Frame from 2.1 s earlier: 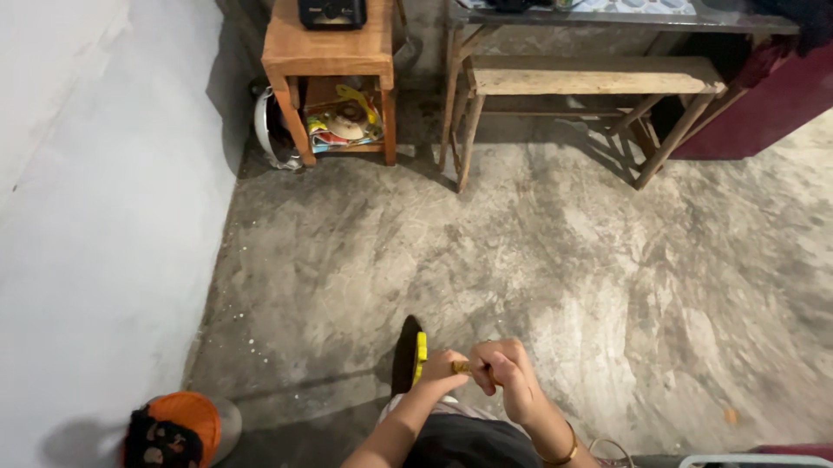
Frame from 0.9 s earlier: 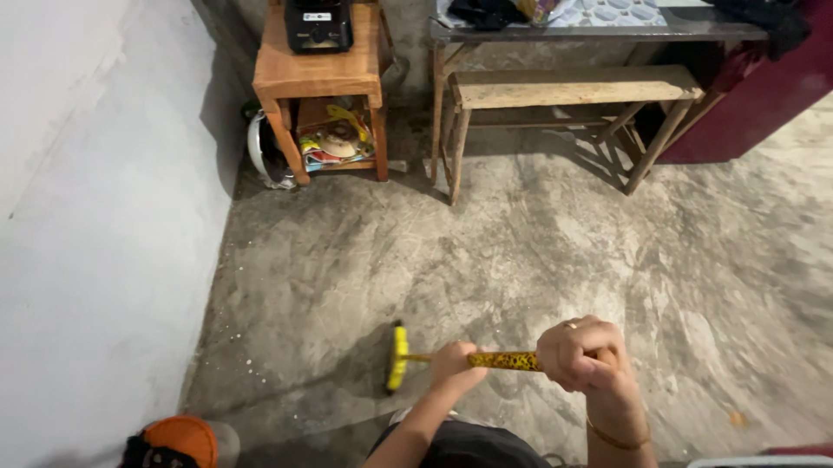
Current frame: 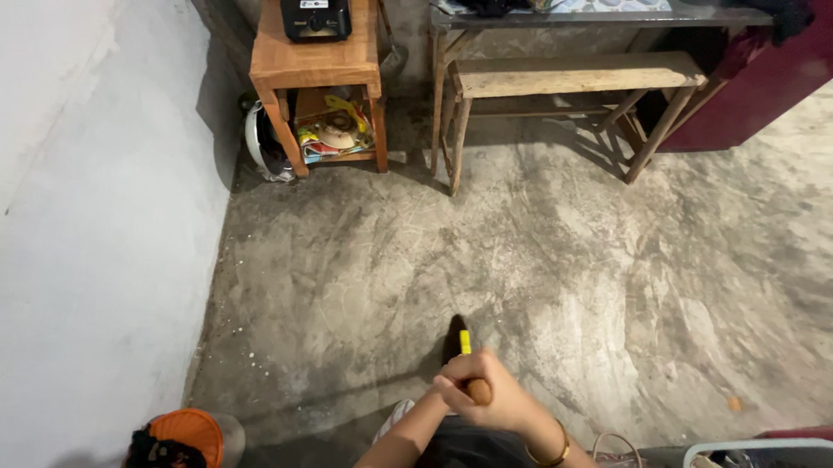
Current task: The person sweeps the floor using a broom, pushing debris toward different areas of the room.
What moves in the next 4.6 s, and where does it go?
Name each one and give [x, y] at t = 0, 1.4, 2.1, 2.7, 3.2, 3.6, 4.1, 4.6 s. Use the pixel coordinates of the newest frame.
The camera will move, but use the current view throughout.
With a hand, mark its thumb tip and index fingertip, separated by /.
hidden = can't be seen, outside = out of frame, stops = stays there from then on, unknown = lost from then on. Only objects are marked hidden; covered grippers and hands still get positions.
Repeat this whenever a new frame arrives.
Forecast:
yellow broom with patterned handle: [470, 371] [446, 362] [483, 365] [500, 330] [442, 328] [477, 329] [500, 334] [507, 305]
left hand: [498, 370]/[495, 373] [449, 363]/[449, 363] [499, 367]/[507, 372] [520, 325]/[502, 338] [441, 337]/[444, 323] [485, 340]/[486, 334] [519, 346]/[520, 342] [522, 308]/[517, 307]
right hand: [440, 382]/[460, 396] [479, 343]/[495, 374] [446, 378]/[466, 388] [553, 330]/[574, 359] [503, 297]/[518, 325] [503, 317]/[530, 337] [491, 323]/[514, 338] [527, 311]/[549, 315]

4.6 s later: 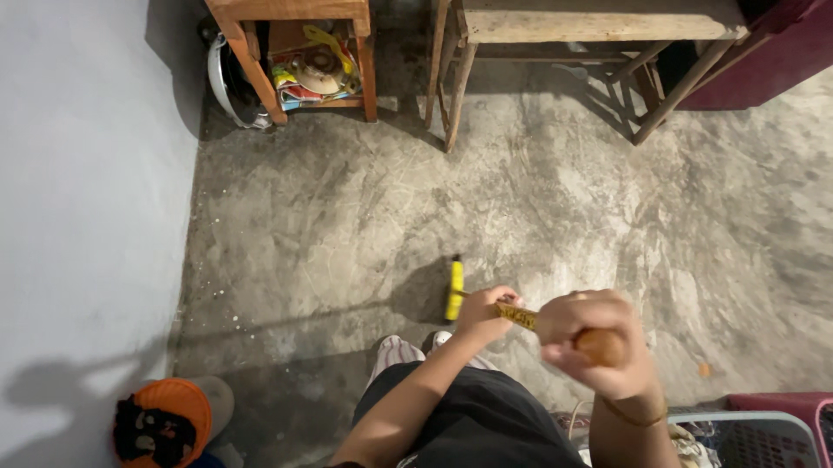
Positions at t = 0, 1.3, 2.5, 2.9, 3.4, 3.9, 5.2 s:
yellow broom with patterned handle: [508, 312] [479, 329] [452, 323] [473, 330] [490, 327] [494, 327] [468, 332]
left hand: [521, 303]/[516, 299] [471, 313]/[477, 328] [450, 321]/[456, 318] [486, 331]/[481, 325] [473, 291]/[489, 287] [512, 327]/[498, 325] [487, 338]/[481, 334]
right hand: [537, 353]/[563, 358] [443, 345]/[469, 363] [491, 306]/[503, 340] [483, 332]/[499, 356] [458, 339]/[471, 360] [491, 351]/[509, 364] [420, 357]/[444, 375]

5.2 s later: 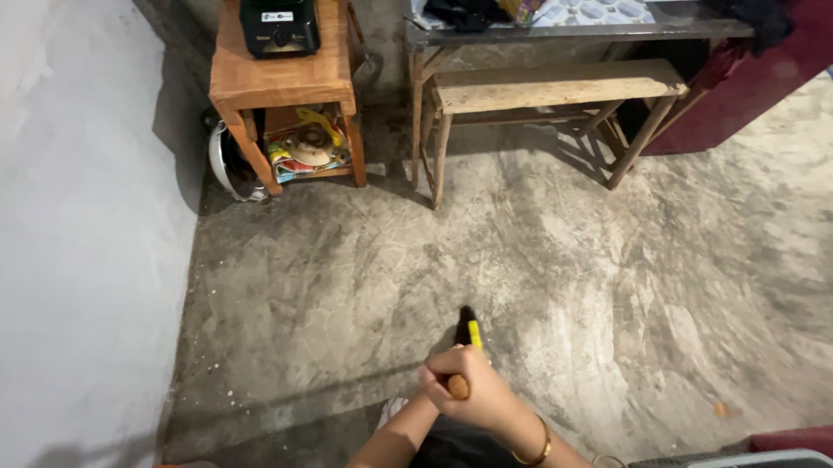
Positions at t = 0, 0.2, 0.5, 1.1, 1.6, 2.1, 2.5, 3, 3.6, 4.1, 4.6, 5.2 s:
yellow broom with patterned handle: [469, 358] [493, 353] [492, 343] [428, 352] [449, 361] [471, 343] [494, 338] [415, 308] [451, 314] [481, 309] [507, 294] [432, 316]
left hand: [489, 367]/[482, 365] [491, 360]/[494, 363] [504, 344]/[504, 345] [428, 351]/[433, 341] [467, 358]/[459, 353] [475, 329]/[487, 328] [521, 341]/[509, 339] [422, 314]/[418, 313] [469, 327]/[462, 326] [509, 322]/[504, 321] [522, 303]/[511, 304] [429, 325]/[432, 323]
right hand: [424, 373]/[447, 389] [423, 369]/[444, 382] [460, 356]/[486, 376] [490, 314]/[505, 346] [449, 349]/[464, 371] [434, 355]/[453, 370] [484, 341]/[498, 356] [486, 277]/[500, 307] [451, 303]/[472, 320] [452, 314]/[466, 319] [527, 273]/[540, 293] [472, 279]/[483, 305]

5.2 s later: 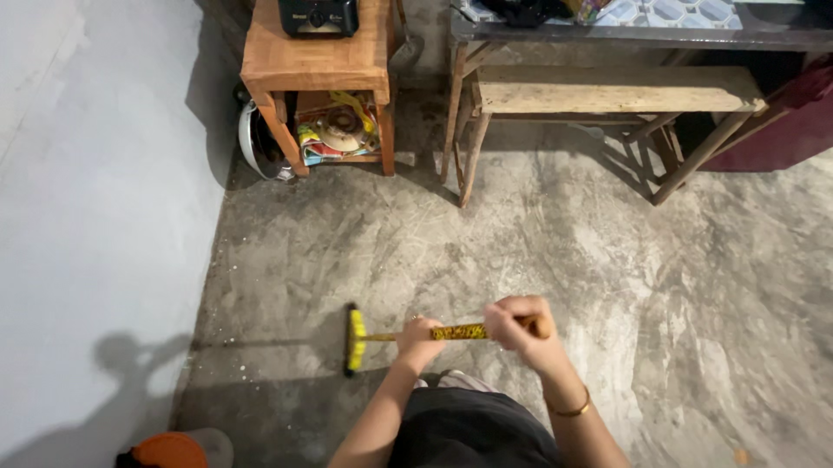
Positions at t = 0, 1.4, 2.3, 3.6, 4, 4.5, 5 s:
yellow broom with patterned handle: [442, 333] [496, 338] [454, 335] [454, 327] [440, 342] [482, 334] [496, 328]
left hand: [439, 335]/[442, 332] [514, 328]/[499, 334] [468, 338]/[462, 334] [472, 316]/[454, 328] [449, 342]/[452, 334] [493, 352]/[494, 345] [504, 336]/[508, 332]
right hand: [491, 308]/[500, 339] [505, 343]/[535, 376] [462, 322]/[486, 349] [535, 301]/[542, 338] [467, 322]/[480, 353] [423, 353]/[454, 371] [440, 356]/[463, 367]

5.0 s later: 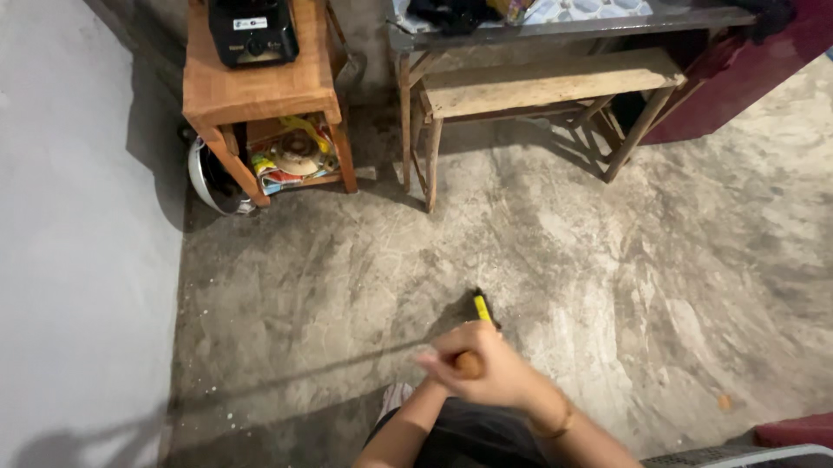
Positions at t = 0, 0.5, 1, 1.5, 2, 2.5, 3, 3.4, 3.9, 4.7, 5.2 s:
yellow broom with patterned handle: [479, 331] [442, 329] [451, 348] [482, 343] [487, 322] [407, 293] [440, 286] [468, 286] [481, 279] [415, 297] [438, 304]
left hand: [489, 337]/[492, 332] [450, 317]/[443, 328] [473, 350]/[461, 346] [476, 358]/[484, 358] [510, 326]/[500, 322] [420, 287]/[412, 286] [452, 296]/[457, 286] [486, 297]/[489, 292] [506, 296]/[504, 295] [420, 309]/[420, 307] [470, 315]/[464, 312]
right hand: [424, 367]/[448, 375] [514, 296]/[536, 330] [444, 345]/[476, 366] [412, 375]/[440, 388] [499, 325]/[516, 337] [478, 257]/[488, 289] [457, 260]/[476, 286] [454, 266]/[473, 283] [456, 267]/[475, 281] [445, 266]/[458, 292] [400, 299]/[421, 312]

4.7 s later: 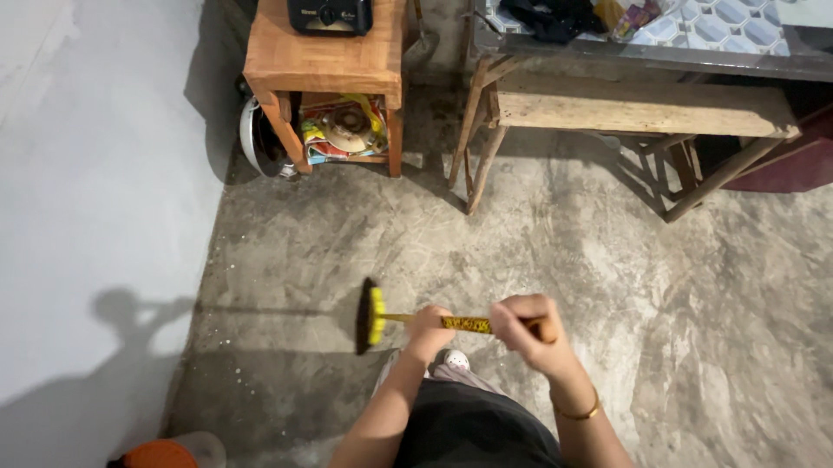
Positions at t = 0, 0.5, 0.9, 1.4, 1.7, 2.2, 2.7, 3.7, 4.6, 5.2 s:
yellow broom with patterned handle: [450, 322] [476, 336] [498, 343] [496, 330] [458, 325] [483, 341] [504, 341] [461, 324] [493, 333] [505, 337]
left hand: [449, 328]/[449, 325] [504, 344]/[496, 339] [500, 363]/[492, 365] [515, 319]/[501, 331] [465, 317]/[455, 325] [497, 344]/[486, 341] [521, 357]/[513, 353] [460, 311]/[459, 304] [515, 338]/[510, 336] [523, 333]/[514, 335]
right hand: [499, 308]/[509, 341] [445, 344]/[467, 362] [426, 363]/[440, 368] [578, 362]/[593, 369] [543, 313]/[555, 340] [504, 339]/[522, 360] [480, 358]/[497, 370] [543, 308]/[557, 342] [468, 345]/[495, 363] [480, 356]/[491, 368]

